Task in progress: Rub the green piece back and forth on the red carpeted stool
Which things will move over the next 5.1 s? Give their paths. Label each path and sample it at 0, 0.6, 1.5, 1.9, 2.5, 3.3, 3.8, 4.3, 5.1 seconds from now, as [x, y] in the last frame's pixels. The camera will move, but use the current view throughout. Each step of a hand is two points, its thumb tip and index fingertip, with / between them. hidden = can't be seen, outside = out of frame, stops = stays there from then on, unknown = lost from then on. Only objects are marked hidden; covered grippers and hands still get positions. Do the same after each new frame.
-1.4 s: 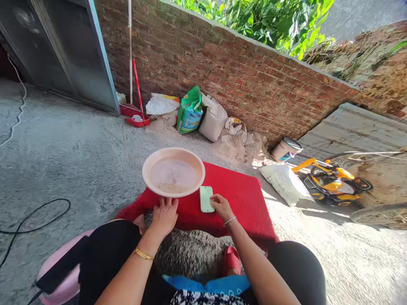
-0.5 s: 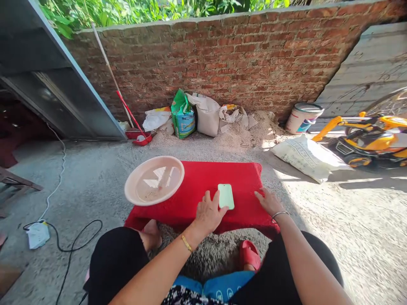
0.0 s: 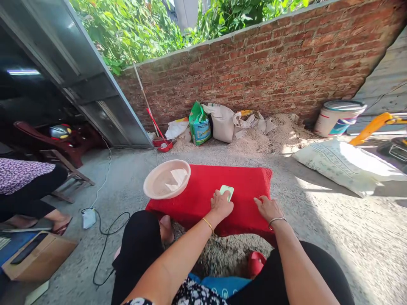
light green scrub brush: [226, 193] [252, 198] [253, 192] [210, 179] [209, 167] [252, 169] [277, 190] [201, 171] [272, 181]
left hand: [229, 202]/[229, 193] [256, 210]/[251, 198] [258, 202]/[252, 194] [218, 185]/[214, 182] [214, 171]/[211, 169] [256, 176]/[252, 173] [278, 199]/[274, 195] [208, 175]/[204, 172] [277, 188]/[273, 183]
right hand: [256, 198]/[259, 199] [271, 189]/[268, 190] [264, 188]/[262, 189] [263, 190]/[261, 191] [265, 194]/[262, 196] [262, 193]/[259, 194] [265, 193]/[261, 192] [261, 194]/[259, 194] [266, 192]/[264, 193]

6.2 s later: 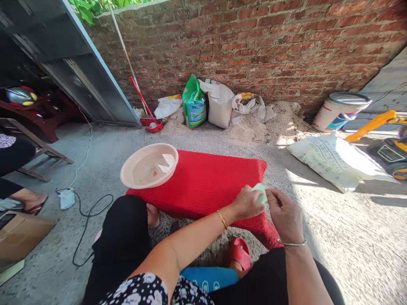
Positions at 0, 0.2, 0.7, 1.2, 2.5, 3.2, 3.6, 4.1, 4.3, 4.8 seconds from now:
light green scrub brush: [259, 193] [203, 171] [250, 204] [182, 179] [238, 226] [237, 220] [188, 173] [269, 216] [213, 180] [248, 201]
left hand: [260, 204]/[258, 195] [208, 179]/[205, 173] [250, 215]/[246, 204] [187, 187]/[185, 180] [233, 242]/[236, 225] [232, 233]/[235, 218] [194, 179]/[190, 173] [267, 227]/[265, 213] [217, 191]/[215, 182] [249, 216]/[246, 203]
right hand: [267, 192]/[264, 193] [265, 193]/[261, 193] [254, 191]/[253, 191] [251, 192]/[249, 191] [255, 196]/[254, 195] [253, 195]/[251, 195] [270, 191]/[267, 190] [279, 187]/[276, 187] [275, 188]/[273, 189] [266, 187]/[265, 188]

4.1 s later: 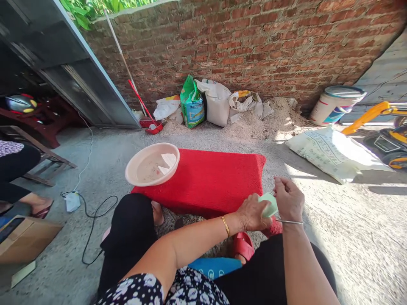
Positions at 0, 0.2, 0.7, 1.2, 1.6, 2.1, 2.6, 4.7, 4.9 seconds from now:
light green scrub brush: [268, 206] [214, 175] [249, 193] [189, 163] [251, 184] [190, 164] [248, 184] [223, 220] [207, 221]
left hand: [266, 216]/[265, 204] [218, 185]/[216, 177] [250, 207]/[247, 195] [196, 169]/[192, 164] [253, 193]/[249, 185] [197, 168]/[193, 165] [249, 194]/[246, 185] unknown
right hand: [276, 178]/[274, 179] [273, 179]/[271, 180] [264, 178]/[263, 180] [262, 180]/[259, 181] [260, 180]/[258, 181] [256, 179]/[254, 181] [257, 179]/[256, 181] [215, 200]/[212, 198] [200, 212]/[197, 204]

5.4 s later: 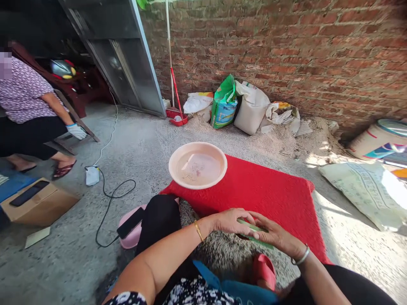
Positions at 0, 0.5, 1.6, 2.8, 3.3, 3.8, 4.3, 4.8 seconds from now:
light green scrub brush: [254, 232] [239, 209] [259, 208] [283, 227] [281, 227] [278, 222] [280, 225] [279, 226]
left hand: [252, 233]/[254, 225] [228, 221]/[232, 198] unknown
right hand: [254, 232]/[243, 214] [239, 217]/[239, 205] [255, 214]/[259, 207] [275, 232]/[276, 221] [276, 226]/[279, 218] [275, 222]/[278, 215] [277, 227]/[278, 219] [273, 228]/[277, 218]

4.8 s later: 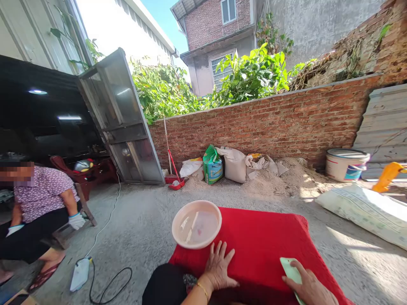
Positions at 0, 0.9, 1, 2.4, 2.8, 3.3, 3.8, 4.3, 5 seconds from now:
light green scrub brush: [292, 274] [299, 276] [288, 280] [289, 285] [329, 295] [284, 274] [288, 272] [322, 282] [318, 278]
right hand: [286, 279]/[287, 265] [291, 287]/[295, 273] [281, 291]/[283, 275] [288, 297]/[291, 285] [319, 299]/[327, 294] [284, 287]/[285, 274] [287, 285]/[289, 273] [312, 285]/[321, 282] [311, 280]/[319, 278]

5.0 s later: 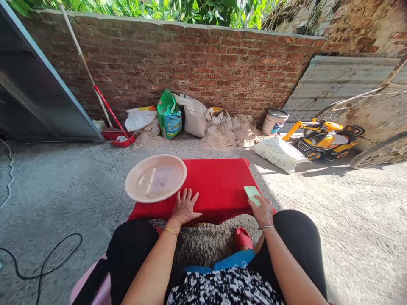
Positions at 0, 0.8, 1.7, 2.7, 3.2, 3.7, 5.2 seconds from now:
light green scrub brush: [252, 197] [250, 195] [243, 191] [211, 194] [247, 188] [214, 200] [236, 223]
right hand: [248, 199]/[252, 196] [246, 199]/[249, 195] [239, 196]/[243, 192] [211, 201]/[214, 195] [242, 192]/[247, 190] [215, 209]/[217, 201] [240, 232]/[237, 221]

